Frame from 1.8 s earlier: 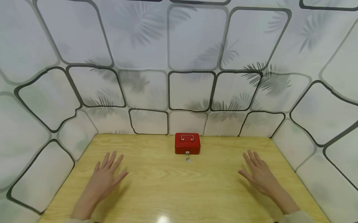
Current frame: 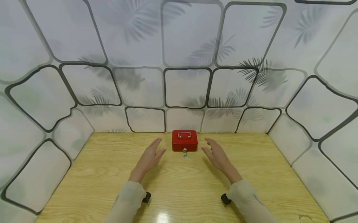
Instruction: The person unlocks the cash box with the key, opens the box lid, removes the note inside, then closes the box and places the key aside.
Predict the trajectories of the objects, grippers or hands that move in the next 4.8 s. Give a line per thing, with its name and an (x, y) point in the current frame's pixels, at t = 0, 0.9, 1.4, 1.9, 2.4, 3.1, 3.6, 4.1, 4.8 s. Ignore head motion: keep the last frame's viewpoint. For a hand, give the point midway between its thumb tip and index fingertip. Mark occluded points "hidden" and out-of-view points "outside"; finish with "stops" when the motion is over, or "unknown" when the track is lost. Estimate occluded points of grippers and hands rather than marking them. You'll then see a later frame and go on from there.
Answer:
red metal cash box: (185, 141) (185, 141) (185, 141) (185, 141) (184, 142) (184, 148) (184, 153) (184, 157) (183, 159)
small silver keys on a ring: (185, 155) (185, 155) (185, 155) (185, 156) (185, 157) (185, 163) (185, 169) (184, 174) (184, 177)
left hand: (164, 143) (174, 139) (175, 139) (175, 139) (175, 141) (174, 146) (174, 152) (173, 156) (173, 159)
right hand: (203, 143) (196, 139) (195, 138) (195, 140) (195, 141) (195, 147) (195, 152) (195, 156) (195, 159)

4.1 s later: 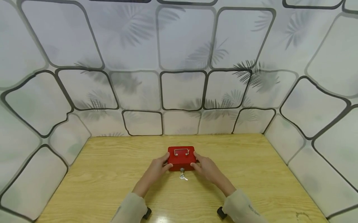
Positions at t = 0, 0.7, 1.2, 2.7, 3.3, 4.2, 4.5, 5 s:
right hand: (193, 158) (193, 160) (192, 160) (183, 177) stops

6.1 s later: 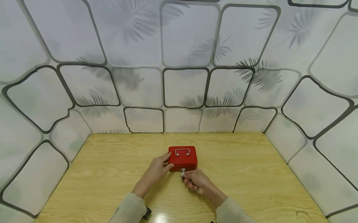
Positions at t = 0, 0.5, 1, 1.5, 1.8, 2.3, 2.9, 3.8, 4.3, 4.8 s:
left hand: (172, 158) (173, 157) (172, 157) (172, 158) (172, 158) (173, 158) (173, 158) (172, 157) (172, 155) (172, 148)
right hand: (182, 175) (184, 174) (183, 174) (183, 175) (183, 175) (197, 166) (195, 158) (195, 157) (194, 154) (195, 147)

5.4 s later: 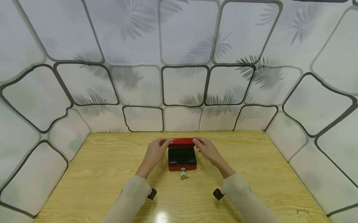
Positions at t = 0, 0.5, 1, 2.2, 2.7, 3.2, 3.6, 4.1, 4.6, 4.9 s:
left hand: (170, 139) (168, 137) (169, 139) (169, 144) (170, 148) (170, 153) stops
right hand: (193, 139) (193, 135) (193, 134) (195, 141) (195, 149) (193, 154) (191, 155) (192, 156) (192, 154) (194, 153)

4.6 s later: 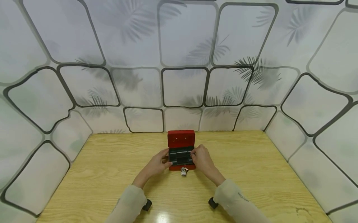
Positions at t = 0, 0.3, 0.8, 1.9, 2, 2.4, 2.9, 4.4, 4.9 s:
black plastic coin tray: (182, 156) (182, 156) (190, 156) (214, 147) (214, 146) (212, 142) (207, 140) stops
right hand: (192, 155) (194, 154) (201, 155) (223, 148) (224, 146) (220, 142) (215, 140) (214, 138) (215, 137)

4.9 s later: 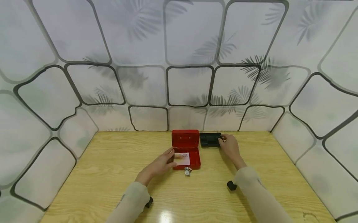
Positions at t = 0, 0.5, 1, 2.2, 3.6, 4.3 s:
right hand: (219, 137) (213, 137) (201, 143) (189, 157) stops

